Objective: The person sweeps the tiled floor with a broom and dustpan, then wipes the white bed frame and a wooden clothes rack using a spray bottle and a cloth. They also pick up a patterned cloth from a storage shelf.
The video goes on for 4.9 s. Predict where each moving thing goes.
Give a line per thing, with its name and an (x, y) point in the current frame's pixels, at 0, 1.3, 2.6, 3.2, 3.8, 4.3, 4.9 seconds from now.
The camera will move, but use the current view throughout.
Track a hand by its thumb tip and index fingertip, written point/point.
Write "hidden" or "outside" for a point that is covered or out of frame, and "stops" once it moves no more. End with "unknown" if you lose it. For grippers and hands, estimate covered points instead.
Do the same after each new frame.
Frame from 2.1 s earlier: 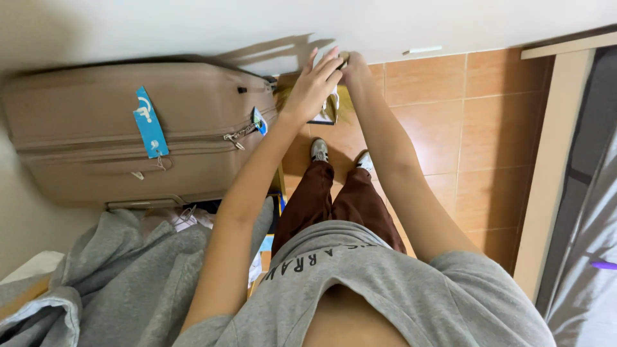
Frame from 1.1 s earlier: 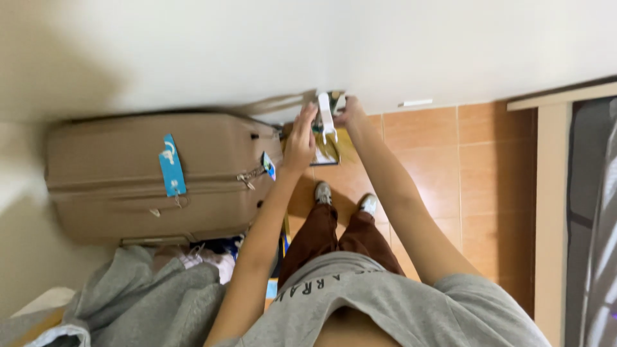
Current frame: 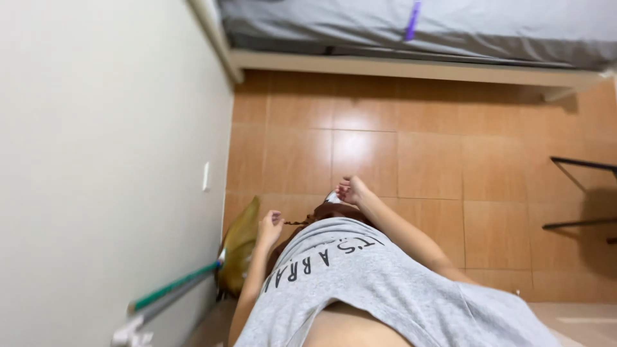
left hand: (283, 218)/(279, 212) (567, 94)/(563, 98) outside outside outside outside outside
right hand: (345, 176)/(340, 181) (522, 160)/(518, 155) outside outside outside outside outside

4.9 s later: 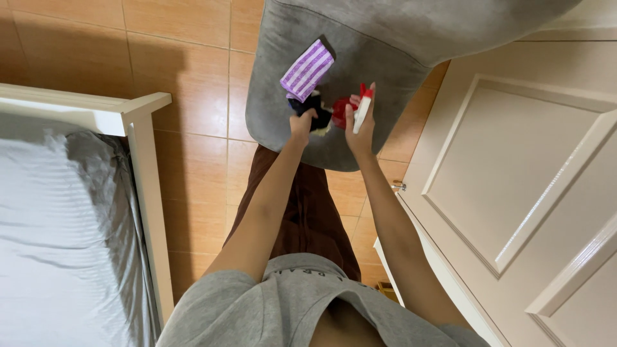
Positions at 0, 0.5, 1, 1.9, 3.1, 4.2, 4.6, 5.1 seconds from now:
red spray bottle with white trigger head: (351, 112) (320, 177) outside outside outside outside outside outside
black, blue and cream rag: (312, 111) (280, 140) (216, 319) outside outside outside outside outside
left hand: (313, 112)/(309, 113) (279, 155)/(278, 140) outside/(207, 338) outside outside outside outside outside
right hand: (346, 105)/(371, 84) (339, 154)/(342, 132) outside outside outside outside outside outside

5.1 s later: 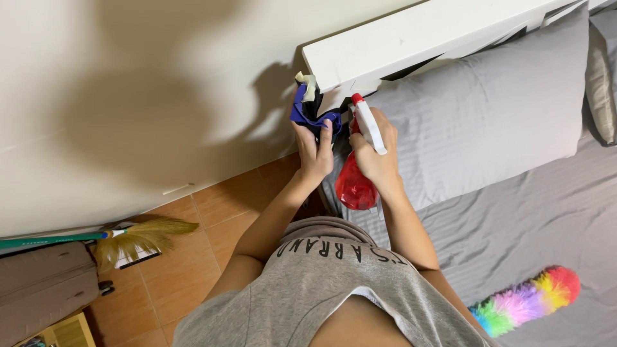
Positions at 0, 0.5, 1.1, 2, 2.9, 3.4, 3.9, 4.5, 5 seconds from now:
red spray bottle with white trigger head: (360, 172) (378, 167) (379, 163) (385, 153) (376, 165) (422, 131) (438, 130) (488, 120) (466, 132)
black, blue and cream rag: (313, 108) (305, 97) (314, 56) (379, 33) (348, 41) (405, 19) outside outside (386, 36)
left hand: (327, 123)/(300, 96) (323, 109)/(286, 80) (355, 73)/(342, 30) (383, 63)/(396, 19) (355, 73)/(362, 26) (410, 59)/(426, 9) (488, 21)/outside (487, 32)/outside (393, 74)/(400, 28)
right hand: (357, 138)/(357, 123) (384, 138)/(383, 121) (386, 139)/(387, 118) (392, 134)/(394, 114) (377, 150)/(375, 129) (428, 111)/(432, 91) (451, 110)/(457, 93) (503, 104)/(512, 87) (474, 117)/(480, 98)

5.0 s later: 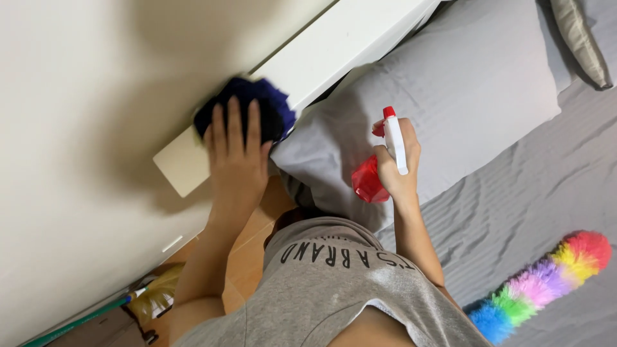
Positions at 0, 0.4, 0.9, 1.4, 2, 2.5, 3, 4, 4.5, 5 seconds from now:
red spray bottle with white trigger head: (377, 169) (350, 199) (311, 240) (275, 247) (304, 236) (331, 235) (344, 213) (346, 220) (285, 229) (343, 192)
black, blue and cream rag: (246, 114) (323, 34) (177, 187) (158, 189) (241, 101) (211, 133) (289, 94) (231, 141) (249, 153) (257, 94)
left hand: (273, 142)/(256, 103) (332, 63)/(330, 25) (180, 205)/(164, 181) (152, 214)/(140, 188) (263, 113)/(250, 86) (218, 150)/(233, 133) (278, 116)/(298, 95) (231, 157)/(239, 139) (237, 177)/(244, 163) (283, 115)/(274, 79)
right hand: (381, 151)/(381, 129) (350, 179)/(344, 160) (294, 208)/(290, 200) (263, 225)/(257, 211) (299, 213)/(293, 196) (326, 214)/(318, 200) (345, 195)/(340, 179) (350, 200)/(349, 183) (280, 214)/(267, 198) (343, 173)/(334, 155)

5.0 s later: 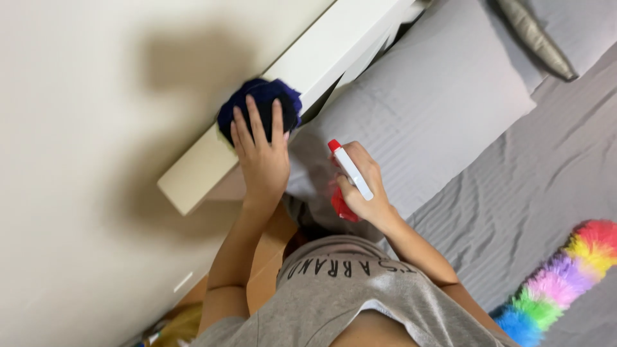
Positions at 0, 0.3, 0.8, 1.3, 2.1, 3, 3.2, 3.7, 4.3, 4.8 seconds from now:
red spray bottle with white trigger head: (346, 193) (361, 134) (421, 50) (451, 44) (342, 155) (222, 247) (234, 278) outside outside outside
black, blue and cream rag: (259, 114) (307, 49) outside outside (294, 63) (193, 170) (205, 183) outside outside outside
left hand: (284, 130)/(273, 98) (333, 69)/(315, 33) outside outside (307, 88)/(300, 52) (195, 199)/(196, 169) (205, 213)/(212, 186) outside outside outside
right hand: (344, 175)/(334, 159) (360, 106)/(358, 88) (435, 10)/outside (474, 8)/outside (344, 128)/(347, 109) (224, 229)/(223, 219) (242, 262)/(243, 251) outside outside outside

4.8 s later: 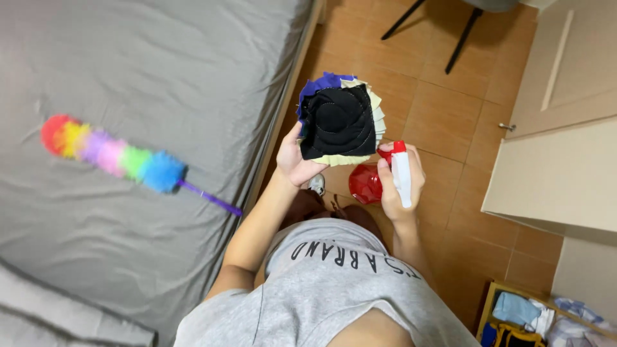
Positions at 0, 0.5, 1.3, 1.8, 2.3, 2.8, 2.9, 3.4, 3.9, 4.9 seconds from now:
red spray bottle with white trigger head: (374, 180) (440, 74) outside outside outside outside outside outside outside outside
black, blue and cream rag: (338, 120) (398, 45) outside outside outside outside outside outside outside outside
left hand: (301, 118)/(337, 114) (392, 43)/(403, 45) outside outside outside outside outside outside outside outside
right hand: (383, 162)/(384, 150) (452, 50)/(458, 40) outside outside outside outside outside outside outside outside/(519, 4)

